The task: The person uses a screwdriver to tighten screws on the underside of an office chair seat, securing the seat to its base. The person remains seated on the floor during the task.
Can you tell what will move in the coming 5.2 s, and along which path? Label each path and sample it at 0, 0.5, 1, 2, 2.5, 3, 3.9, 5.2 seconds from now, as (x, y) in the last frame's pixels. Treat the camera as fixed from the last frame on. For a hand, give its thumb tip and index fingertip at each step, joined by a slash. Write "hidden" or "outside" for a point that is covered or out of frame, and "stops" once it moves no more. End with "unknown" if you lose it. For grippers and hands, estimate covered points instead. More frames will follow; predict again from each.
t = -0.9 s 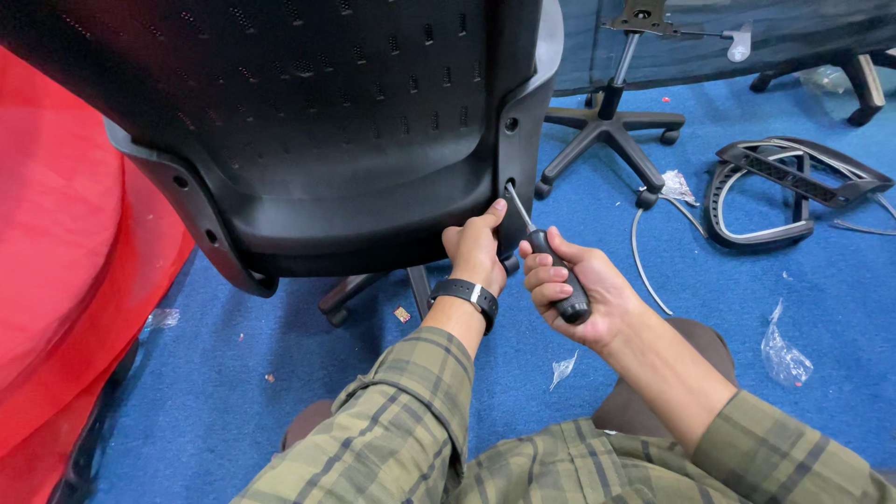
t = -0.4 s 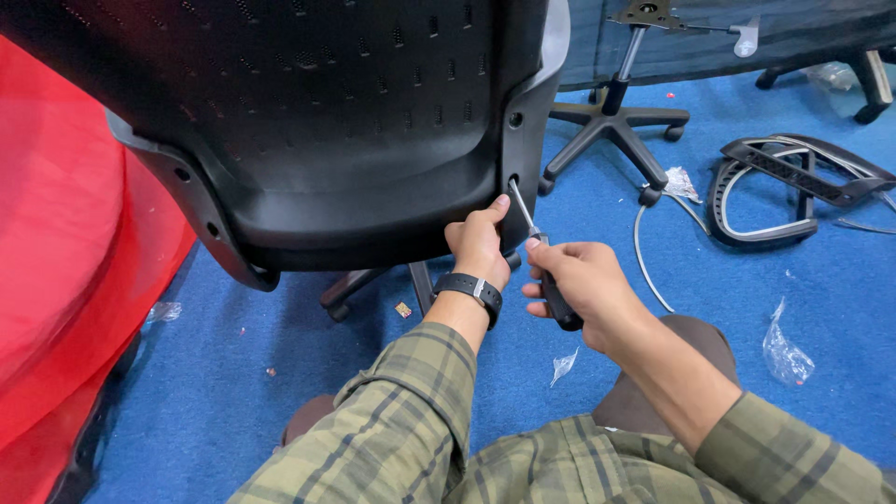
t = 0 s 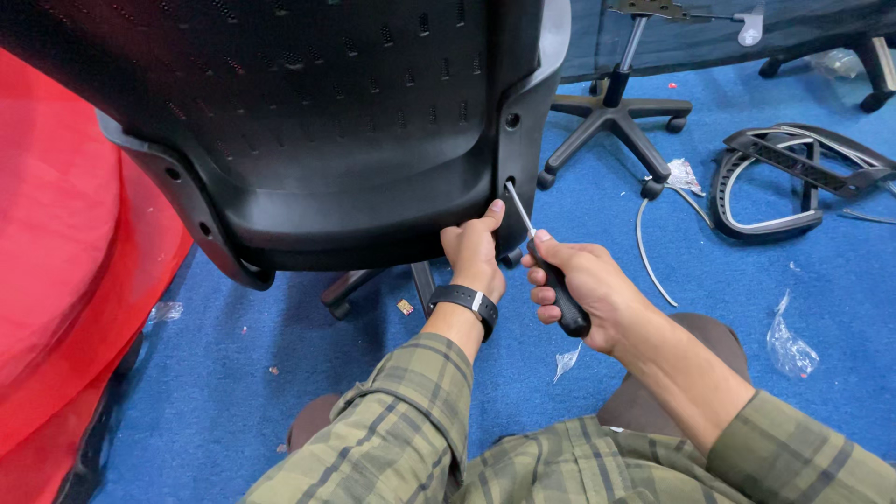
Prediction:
black-handled screwdriver: (545, 258) (550, 251) (545, 253) (540, 253) (540, 251) (535, 257) (538, 253) (551, 232)
right hand: (540, 232)/(531, 263) (547, 228)/(541, 250) (533, 242)/(544, 276) (528, 249)/(525, 262) (531, 262)/(536, 263) (527, 263)/(522, 267) (529, 257)/(534, 271) (546, 239)/(537, 253)

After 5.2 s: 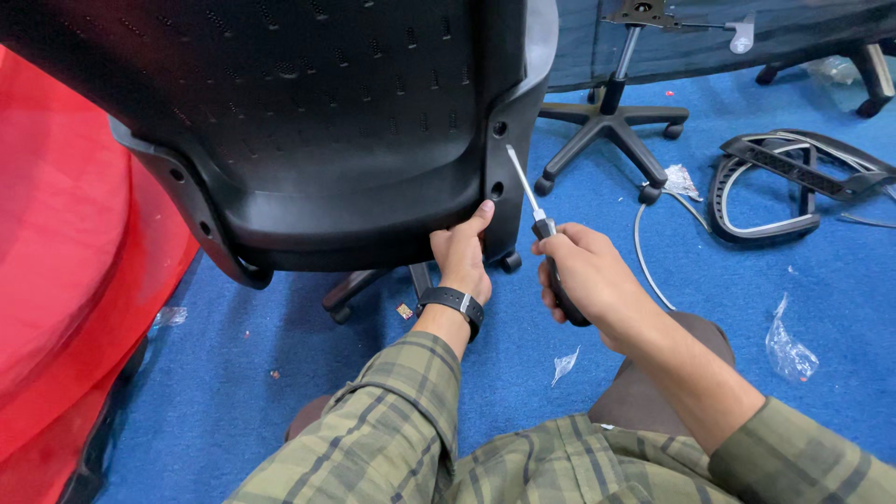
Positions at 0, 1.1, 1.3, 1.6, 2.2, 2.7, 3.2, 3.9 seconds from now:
black-handled screwdriver: (546, 234) (537, 202) (532, 200) (525, 206) (524, 207) (524, 206) (527, 210) (534, 202)
left hand: (488, 202)/(481, 202) (445, 187)/(467, 193) (443, 189)/(468, 196) (442, 195)/(470, 199) (445, 197)/(471, 199) (492, 197)/(487, 223) (516, 105)/(538, 72) (537, 80)/(532, 57)
right hand: (541, 240)/(533, 255) (533, 216)/(551, 203) (528, 213)/(547, 205) (512, 208)/(516, 226) (512, 206)/(518, 217) (516, 200)/(520, 224) (518, 215)/(520, 233) (527, 209)/(529, 223)

